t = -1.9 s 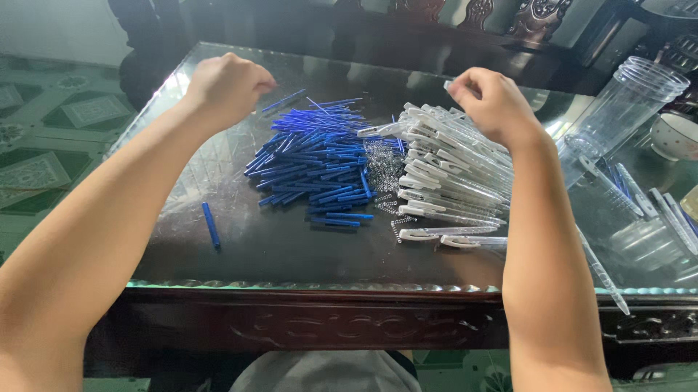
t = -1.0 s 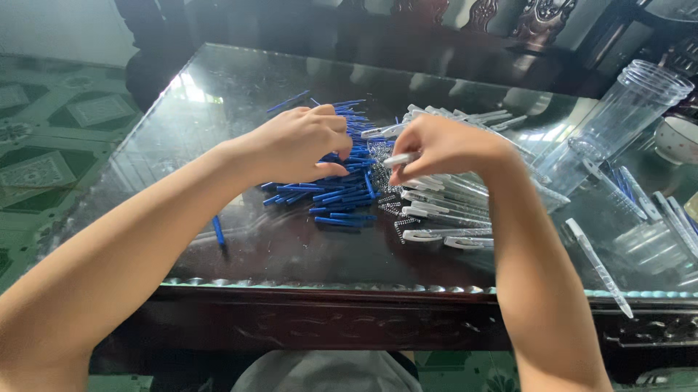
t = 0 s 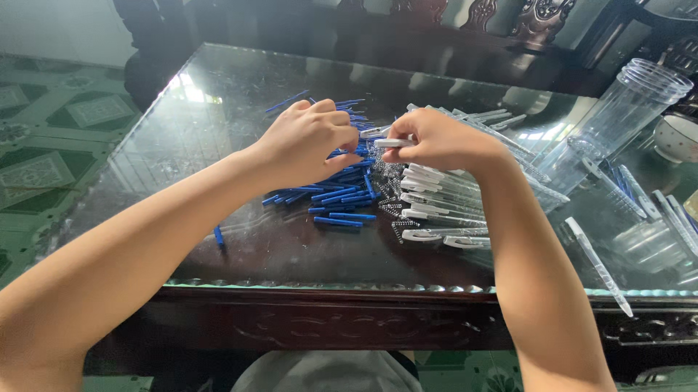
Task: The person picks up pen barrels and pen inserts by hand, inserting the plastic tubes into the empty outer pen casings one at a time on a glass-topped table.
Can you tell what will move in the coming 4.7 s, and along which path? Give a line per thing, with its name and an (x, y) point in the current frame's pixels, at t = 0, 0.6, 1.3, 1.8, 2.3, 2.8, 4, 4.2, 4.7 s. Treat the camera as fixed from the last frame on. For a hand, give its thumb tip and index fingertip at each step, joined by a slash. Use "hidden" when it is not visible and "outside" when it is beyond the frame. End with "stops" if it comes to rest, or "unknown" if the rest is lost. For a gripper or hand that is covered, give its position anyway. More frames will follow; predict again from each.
clear pen barrel with white clip: (399, 143) (397, 131) (401, 129) (405, 130) (397, 135) (394, 135) (401, 128) stops
small metal spring: hidden hidden (375, 149) (375, 130) (369, 134) hidden hidden hidden hidden
thin blue rod: hidden hidden hidden hidden hidden hidden (339, 115) (349, 116) (355, 117)
left hand: (353, 158)/(344, 154) (378, 168)/(376, 152) (367, 157)/(367, 160) (359, 134)/(359, 137) (358, 136)/(357, 138) (360, 141)/(359, 140) (326, 110)/(323, 115) (328, 109)/(326, 115) (340, 116)/(337, 118)
right hand: (397, 154)/(393, 157) (387, 152)/(390, 154) (398, 147)/(398, 150) (396, 152)/(393, 146) (380, 142)/(372, 133) (373, 145)/(363, 138) (385, 135)/(368, 123) (388, 132)/(382, 117) (381, 132)/(362, 121)

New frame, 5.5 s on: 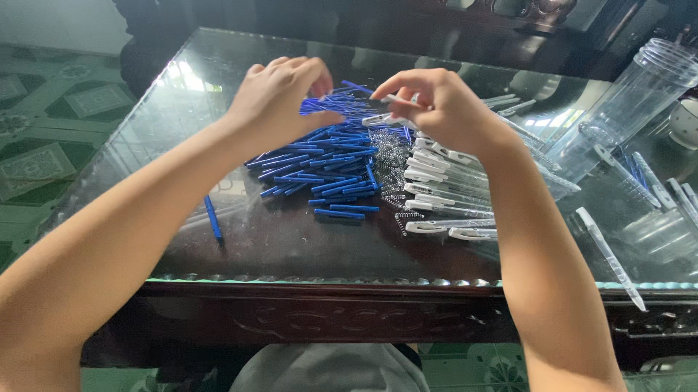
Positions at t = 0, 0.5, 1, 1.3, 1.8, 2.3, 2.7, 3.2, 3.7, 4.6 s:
clear pen barrel with white clip: (406, 102) (409, 118) (410, 119) (409, 119) (383, 116) (379, 111) (384, 109) (384, 99) (379, 97) (377, 92)
left hand: (344, 122)/(327, 91) (328, 135)/(327, 134) (337, 117)/(333, 111) (340, 117)/(336, 112) (365, 130)/(360, 104) (347, 117)/(338, 116) (352, 105)/(334, 118) (352, 81)/(337, 115) (337, 93)/(337, 91) (338, 75)/(332, 113)
right hand: (385, 110)/(374, 104) (393, 124)/(374, 120) (394, 126)/(375, 124) (391, 127)/(372, 124) (368, 135)/(373, 122) (358, 129)/(360, 121) (360, 126)/(356, 120) (372, 114)/(362, 89) (377, 113)/(380, 121) (370, 106)/(386, 118)

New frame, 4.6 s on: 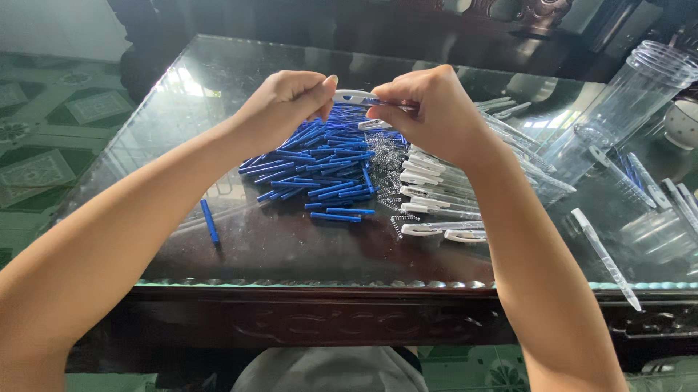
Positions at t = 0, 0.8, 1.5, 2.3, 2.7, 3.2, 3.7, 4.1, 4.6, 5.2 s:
clear pen barrel with white clip: (371, 99) (214, 90) (204, 102) stops
clear pen barrel with white clip: hidden hidden (451, 108) (415, 109) (406, 109) (402, 113) (395, 107) (394, 89) (401, 79) (404, 108)
small metal spring: hidden hidden hidden (393, 114) (387, 121) (381, 108) (375, 96) (378, 82) hidden hidden
left hand: (334, 82)/(329, 119) (205, 103)/(193, 98) (375, 143)/(377, 136) (383, 117)/(387, 111) (382, 114)/(386, 112) (380, 118)/(384, 116) (367, 88)/(370, 83) (378, 72)/(374, 81) (316, 101)/(330, 99) (311, 98)/(320, 112)
right hand: (366, 112)/(382, 123) (429, 114)/(436, 109) (449, 117)/(451, 109) (417, 111)/(411, 125) (394, 123)/(397, 132) (385, 129)/(394, 129) (382, 119)/(378, 120) (384, 96)/(388, 110) (398, 75)/(379, 67) (392, 118)/(379, 95)

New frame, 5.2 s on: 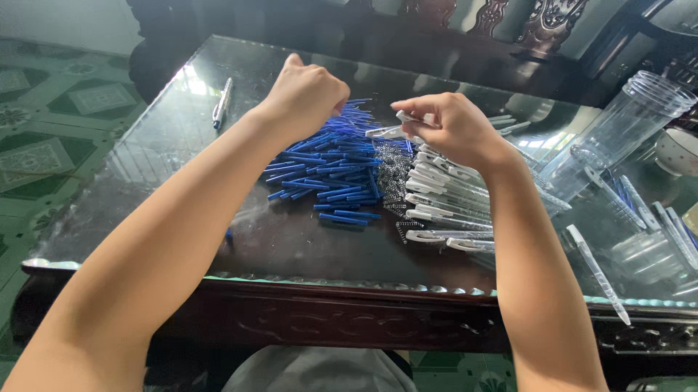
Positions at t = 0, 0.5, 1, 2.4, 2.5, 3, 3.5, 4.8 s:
clear pen barrel with white clip: (414, 120) (411, 119) (411, 121) (410, 123) (409, 124) (409, 125) (409, 116) (414, 99)
thin blue rod: (353, 102) (377, 109) (381, 112) hidden hidden hidden hidden hidden
blue plastic tube: hidden hidden hidden hidden hidden (351, 121) (375, 109) (379, 90)
left hand: (324, 105)/(332, 118) (342, 95)/(348, 115) (345, 93)/(353, 113) (339, 121)/(338, 115) (342, 123)/(340, 116) (343, 123)/(341, 114) (366, 108)/(359, 106) (381, 92)/(369, 95)
right hand: (403, 128)/(391, 106) (397, 130)/(385, 110) (398, 133)/(384, 111) (393, 131)/(382, 124) (393, 132)/(382, 125) (392, 133)/(384, 126) (392, 128)/(375, 104) (392, 109)/(391, 86)

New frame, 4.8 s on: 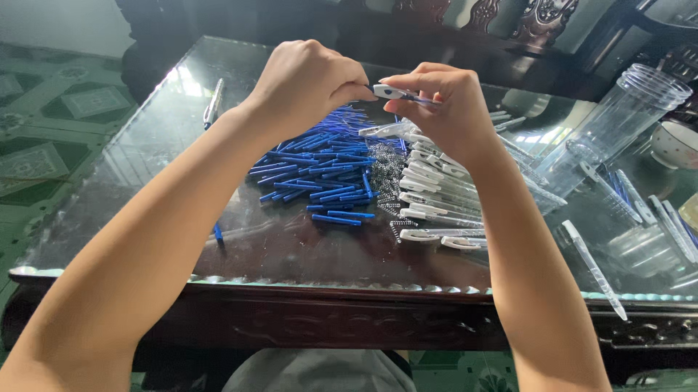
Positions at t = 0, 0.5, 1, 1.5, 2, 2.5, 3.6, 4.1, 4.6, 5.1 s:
clear pen barrel with white clip: (405, 96) (395, 101) (243, 93) stops
clear pen barrel with white clip: hidden hidden hidden (390, 128) (426, 72) (452, 116) (431, 111) (411, 121) (414, 108) (402, 104)
small metal spring: hidden hidden hidden hidden hidden hidden (401, 141) (407, 133) (403, 109) hidden
left hand: (373, 90)/(361, 93) (372, 97)/(346, 103) (231, 99)/(219, 88) (342, 131)/(320, 122) (361, 141)/(357, 138) (393, 179)/(389, 170) (400, 139)/(393, 137) (411, 130)/(401, 120) (414, 124)/(407, 102) (324, 100)/(326, 101)
right hand: (384, 107)/(382, 83) (379, 116)/(376, 74) (395, 125)/(397, 101) (385, 136)/(388, 121) (423, 87)/(424, 65) (457, 130)/(446, 138) (432, 103)/(415, 113) (407, 121)/(415, 152) (403, 110)/(381, 118) (401, 97)/(377, 93)

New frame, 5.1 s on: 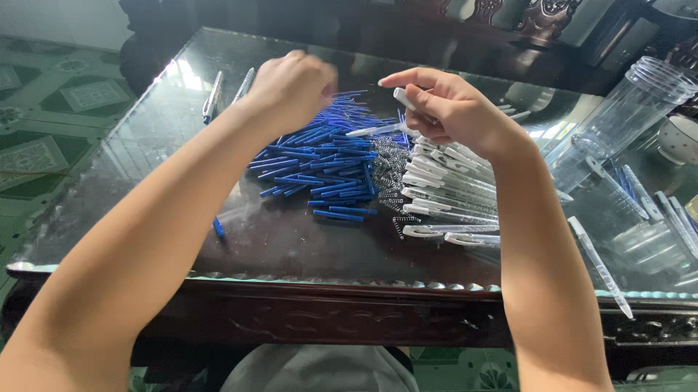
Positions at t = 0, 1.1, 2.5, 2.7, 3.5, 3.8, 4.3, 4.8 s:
clear pen barrel with white clip: (407, 99) (410, 120) (403, 114) (403, 115) (399, 112) (400, 114) (413, 106) (413, 107)
blue plastic tube: hidden hidden hidden hidden (332, 104) (350, 103) (373, 100) (373, 98)
left hand: (326, 94)/(328, 95) (293, 104)/(304, 115) (299, 124)/(288, 119) (290, 135)/(283, 129) (331, 115)/(333, 109) (339, 110)/(346, 102) (337, 104)/(342, 98) (337, 101)/(344, 99)
right hand: (406, 91)/(381, 87) (407, 115)/(390, 125) (404, 112)/(384, 117) (404, 113)/(384, 119) (404, 111)/(380, 115) (403, 113)/(380, 118) (415, 103)/(394, 108) (412, 104)/(393, 107)

